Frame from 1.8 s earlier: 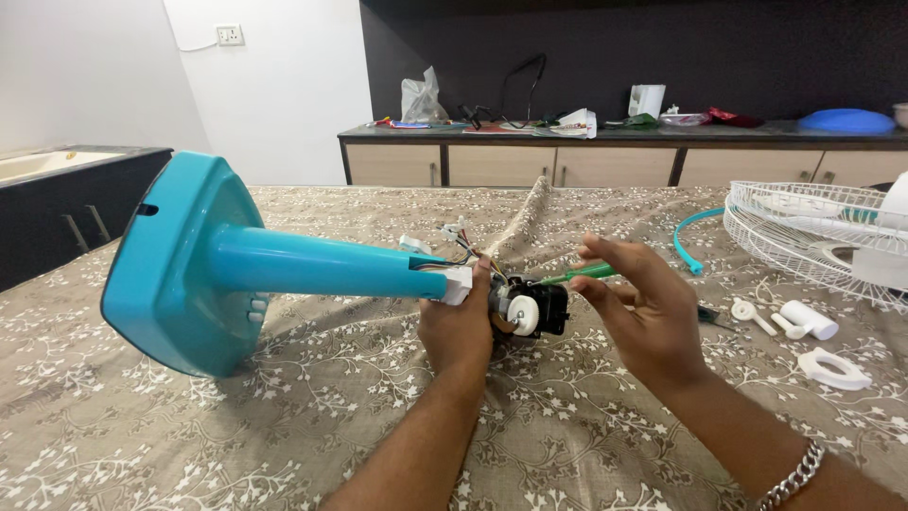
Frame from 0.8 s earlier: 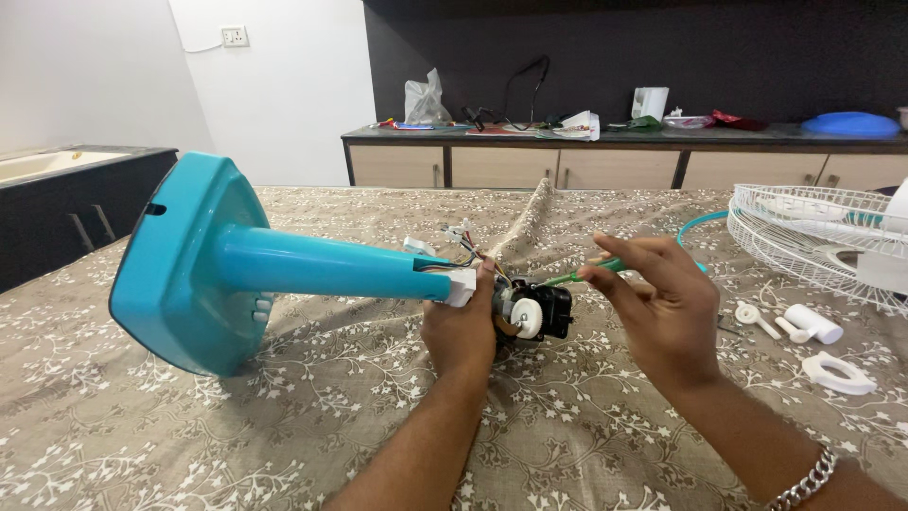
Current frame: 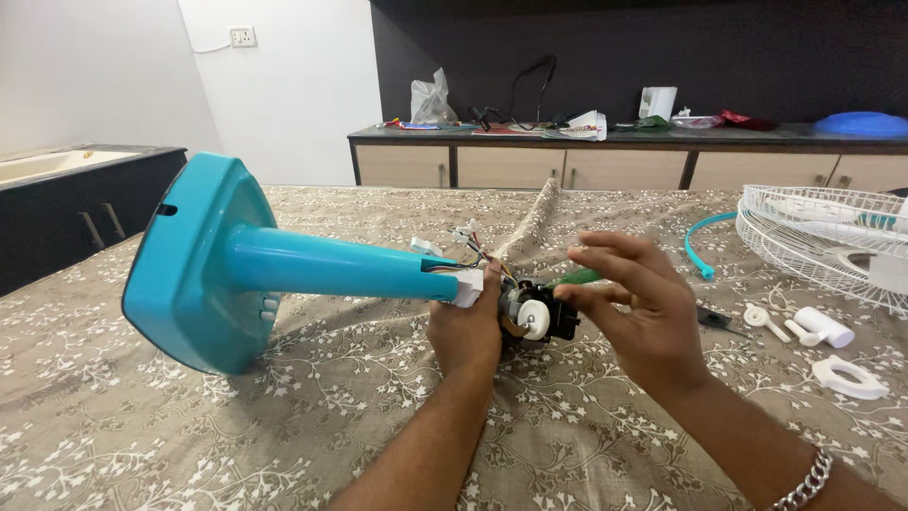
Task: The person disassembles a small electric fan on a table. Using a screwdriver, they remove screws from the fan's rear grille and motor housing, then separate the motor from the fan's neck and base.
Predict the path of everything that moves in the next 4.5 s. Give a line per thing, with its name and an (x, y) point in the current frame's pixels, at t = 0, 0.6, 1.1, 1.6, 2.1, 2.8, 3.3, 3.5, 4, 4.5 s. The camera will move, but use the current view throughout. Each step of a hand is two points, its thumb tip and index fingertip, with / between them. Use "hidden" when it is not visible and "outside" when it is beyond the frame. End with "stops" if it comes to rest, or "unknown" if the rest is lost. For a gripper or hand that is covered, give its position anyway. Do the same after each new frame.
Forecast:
green-handled screwdriver: (577, 278) (589, 272) (587, 270) (592, 272) (590, 278) (589, 282) (595, 278) (601, 276) (600, 276) (595, 284)
right hand: (573, 292)/(572, 257) (609, 275)/(609, 246) (608, 273)/(603, 240) (608, 280)/(608, 246) (607, 283)/(607, 240) (586, 297)/(599, 250) (590, 288)/(611, 270) (593, 286)/(611, 269) (592, 284)/(614, 267) (590, 291)/(594, 275)

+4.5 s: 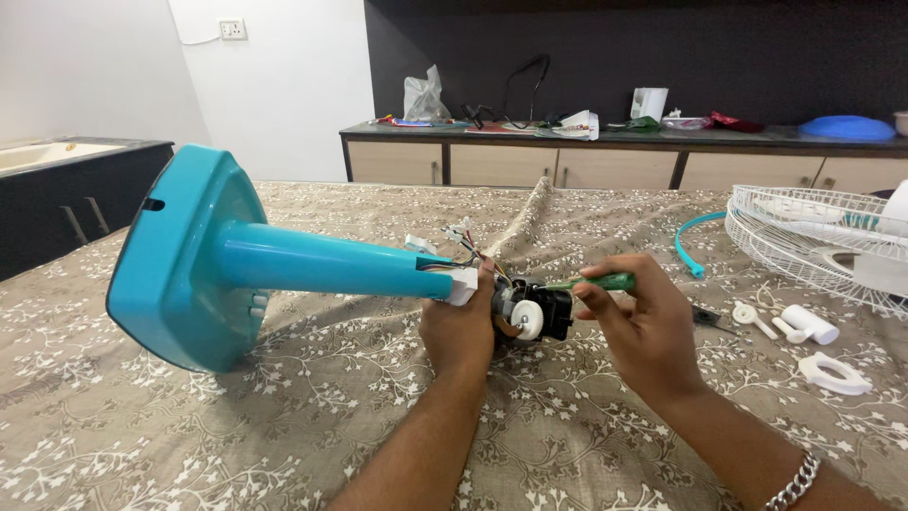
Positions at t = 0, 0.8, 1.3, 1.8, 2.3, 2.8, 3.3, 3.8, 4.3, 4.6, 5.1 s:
green-handled screwdriver: (590, 284) (594, 275) (588, 274) (587, 280) (587, 276) (587, 285) (584, 275) (634, 272) (561, 271) (549, 266) (555, 259)
right hand: (585, 290)/(589, 275) (598, 281)/(603, 240) (592, 286)/(593, 243) (596, 289)/(596, 241) (596, 284)/(592, 246) (582, 292)/(586, 257) (585, 290)/(596, 241) (598, 264)/(619, 272) (531, 296)/(564, 294) (536, 292)/(556, 284) (535, 297)/(565, 287)

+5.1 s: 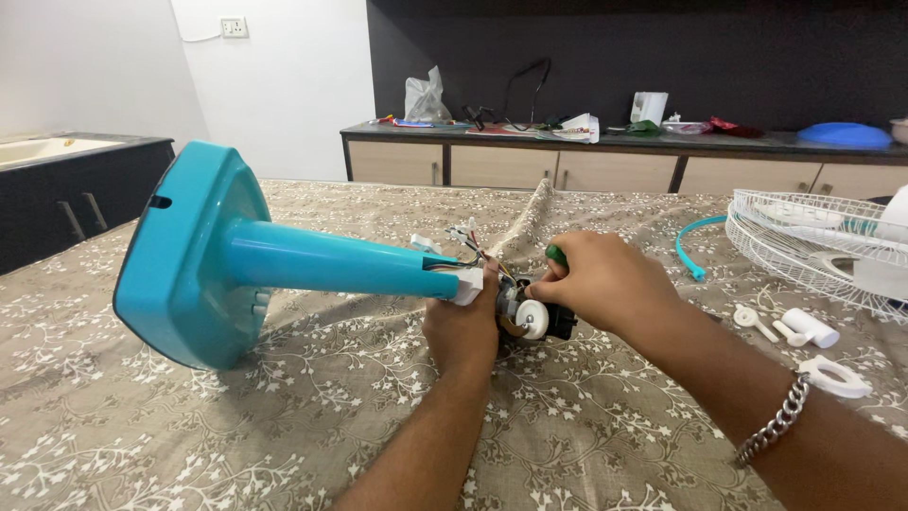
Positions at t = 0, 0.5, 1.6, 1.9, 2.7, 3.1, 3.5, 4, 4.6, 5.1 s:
teal fan stand with motor: (294, 257) (296, 260) (295, 257) (293, 257) (301, 256) (318, 267) (360, 231) (382, 232) (397, 246) (392, 248)
green-handled screwdriver: (556, 257) (549, 249) (785, 317) (784, 284) (596, 295) (603, 270) (585, 273) (603, 255) (597, 283) (594, 284)
left hand: (496, 265)/(462, 283) (496, 268)/(468, 286) (495, 267)/(466, 288) (495, 265)/(467, 280) (499, 268)/(472, 277) (519, 296)/(504, 279) (481, 269)/(470, 276) (477, 267)/(472, 260) (483, 273)/(472, 265) (483, 274)/(474, 267)
right hand: (536, 295)/(566, 285) (542, 294)/(572, 271) (761, 353)/(784, 346) (730, 303)/(777, 312) (555, 296)/(577, 302) (572, 264)/(584, 266) (559, 258)/(564, 265) (636, 229)/(611, 244) (587, 285)/(589, 278) (585, 287)/(586, 280)

